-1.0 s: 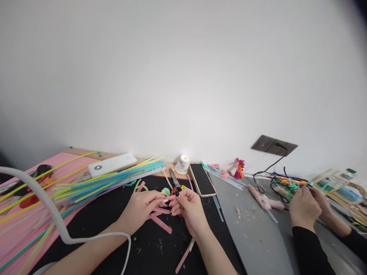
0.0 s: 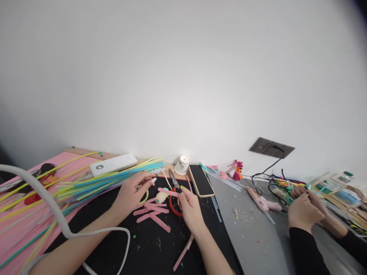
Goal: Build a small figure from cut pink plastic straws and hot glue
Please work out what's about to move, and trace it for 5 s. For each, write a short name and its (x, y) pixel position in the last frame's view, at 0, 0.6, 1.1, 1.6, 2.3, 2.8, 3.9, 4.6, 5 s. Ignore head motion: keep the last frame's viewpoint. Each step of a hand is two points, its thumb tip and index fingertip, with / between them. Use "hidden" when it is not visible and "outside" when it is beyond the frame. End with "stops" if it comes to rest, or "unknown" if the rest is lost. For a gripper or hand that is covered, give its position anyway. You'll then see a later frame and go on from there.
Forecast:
curved yellow-green strip: (146, 197) (146, 197) (147, 194) (147, 210) (149, 206) (148, 206) (116, 165) (110, 166) (110, 166)
short pink straw piece: (167, 192) (168, 189) (162, 192) (159, 204) hidden hidden hidden hidden hidden
short pink straw piece: hidden (141, 186) (140, 181) hidden hidden hidden (116, 176) hidden hidden
left hand: (154, 180)/(155, 178) (143, 186)/(146, 179) (142, 181)/(146, 180) (156, 196)/(152, 202) (150, 202)/(151, 196) (148, 209)/(140, 211) (126, 169)/(120, 161) (145, 194)/(154, 185) (148, 195)/(153, 188)

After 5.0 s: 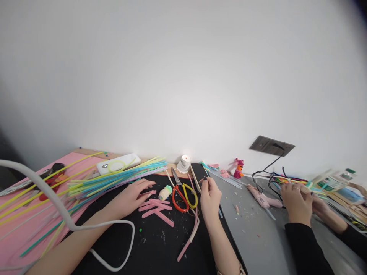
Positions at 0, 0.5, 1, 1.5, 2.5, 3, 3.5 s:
pink hot glue gun: (261, 199) (261, 199) (261, 199) (261, 199) (261, 199) (261, 199) (231, 206)
short pink straw piece: hidden hidden hidden (166, 196) (160, 184) (157, 179) (158, 177)
short pink straw piece: hidden hidden hidden hidden (159, 189) (158, 181) (159, 180)
left hand: (152, 192)/(156, 186) (153, 193)/(159, 188) (153, 197)/(152, 204) (152, 192)/(155, 197) (149, 186)/(156, 186) (148, 183)/(151, 181) (149, 183)/(152, 180)
right hand: (207, 182)/(200, 183) (217, 180)/(214, 183) (217, 181)/(215, 177) (181, 193)/(178, 187) (179, 193)/(175, 191) (198, 189)/(192, 182) (245, 210)/(231, 196)

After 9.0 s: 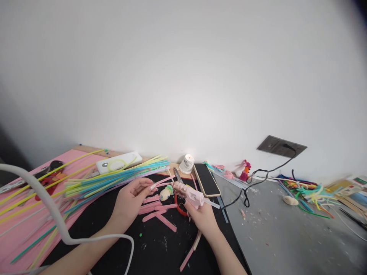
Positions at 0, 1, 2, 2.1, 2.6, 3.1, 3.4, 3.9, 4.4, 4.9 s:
pink hot glue gun: hidden (205, 191) (229, 207) (228, 210) (232, 215) stops
short pink straw piece: (163, 181) (161, 178) (165, 184) (169, 185) (168, 194) (170, 198) (171, 198) (170, 198) stops
short pink straw piece: (164, 185) (162, 182) (167, 188) (170, 189) (168, 197) (170, 199) hidden hidden hidden hidden
left hand: (154, 186)/(152, 184) (151, 184)/(149, 183) (155, 187)/(153, 186) (157, 189)/(155, 187) (161, 193)/(159, 191) (163, 195)/(162, 196) (163, 195)/(162, 196) (163, 198)/(167, 198) stops

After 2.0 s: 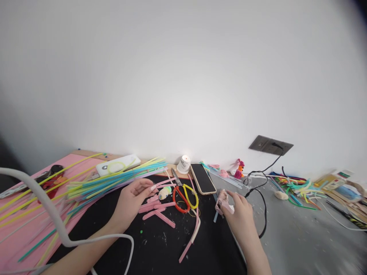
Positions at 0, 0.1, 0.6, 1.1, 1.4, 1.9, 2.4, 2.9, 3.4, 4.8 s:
short pink straw piece: (163, 183) (167, 184) (166, 192) (168, 195) stops
short pink straw piece: (165, 186) (168, 187) (166, 195) (168, 197) hidden hidden hidden hidden hidden hidden
left hand: (154, 186)/(152, 185) (156, 187)/(153, 186) (159, 191)/(158, 190) (161, 193)/(160, 194) (162, 192)/(161, 194) (161, 196)/(166, 196) (160, 198)/(165, 199) stops
right hand: (223, 204)/(225, 192) (212, 198)/(212, 185) (175, 198)/(171, 191) (176, 197)/(172, 195) (176, 196)/(172, 196) (176, 196)/(173, 196) (174, 198)/(171, 199) (173, 199)/(171, 198) (173, 199)/(171, 199) (177, 198)/(174, 197)

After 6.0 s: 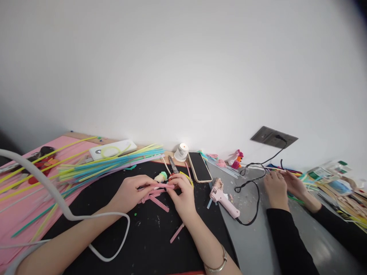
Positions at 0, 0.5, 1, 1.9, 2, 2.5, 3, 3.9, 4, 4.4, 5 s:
short pink straw piece: (163, 186) (163, 185) (162, 183) (160, 176) (157, 173) (155, 170) (149, 160) (150, 159) (149, 160) (150, 166) (148, 174)
left hand: (155, 185)/(158, 186) (155, 185)/(158, 186) (154, 184)/(157, 186) (150, 179)/(152, 180) (148, 177)/(150, 177) (148, 174)/(148, 174) (142, 167)/(140, 167) (142, 167)/(141, 165) (140, 166)/(140, 165) (143, 168)/(142, 168) (142, 175)/(144, 176)
right hand: (169, 186)/(167, 187) (168, 187)/(167, 186) (171, 187)/(169, 185) (174, 186)/(174, 178) (175, 185)/(174, 178) (176, 184)/(173, 182) (171, 187)/(171, 193) (149, 207)/(140, 199) (151, 204)/(142, 198) (174, 184)/(168, 183) (171, 190)/(163, 188)

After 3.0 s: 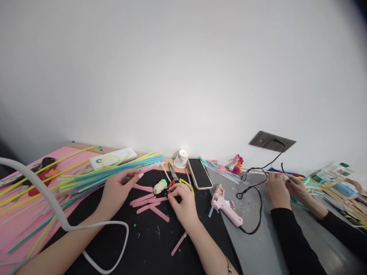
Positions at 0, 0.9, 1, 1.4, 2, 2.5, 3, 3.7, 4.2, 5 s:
short pink straw piece: (149, 167) (149, 167) (149, 167) (150, 173) (148, 182) (150, 181) (153, 179) (147, 177) (145, 178) hidden
short pink straw piece: (160, 199) (161, 198) (161, 198) (162, 197) (161, 193) (158, 194) (149, 184) stops
short pink straw piece: (160, 214) (160, 214) (160, 214) (160, 214) (160, 214) (160, 214) (157, 211) (169, 196) (169, 195) (152, 185)
left hand: (142, 175)/(140, 175) (142, 175)/(141, 173) (140, 174)/(140, 173) (143, 176)/(142, 176) (142, 183)/(144, 184) (153, 192)/(157, 191) (146, 180)/(149, 183) (141, 178)/(144, 179) (142, 177)/(147, 173) (145, 179)/(146, 178)
right hand: (171, 195)/(171, 201) (149, 216)/(140, 208) (152, 213)/(143, 208) (174, 192)/(169, 191) (171, 198)/(163, 196) (167, 198)/(165, 197) (161, 211)/(162, 206) (172, 195)/(172, 196) (173, 195)/(170, 193) (161, 207)/(159, 202)

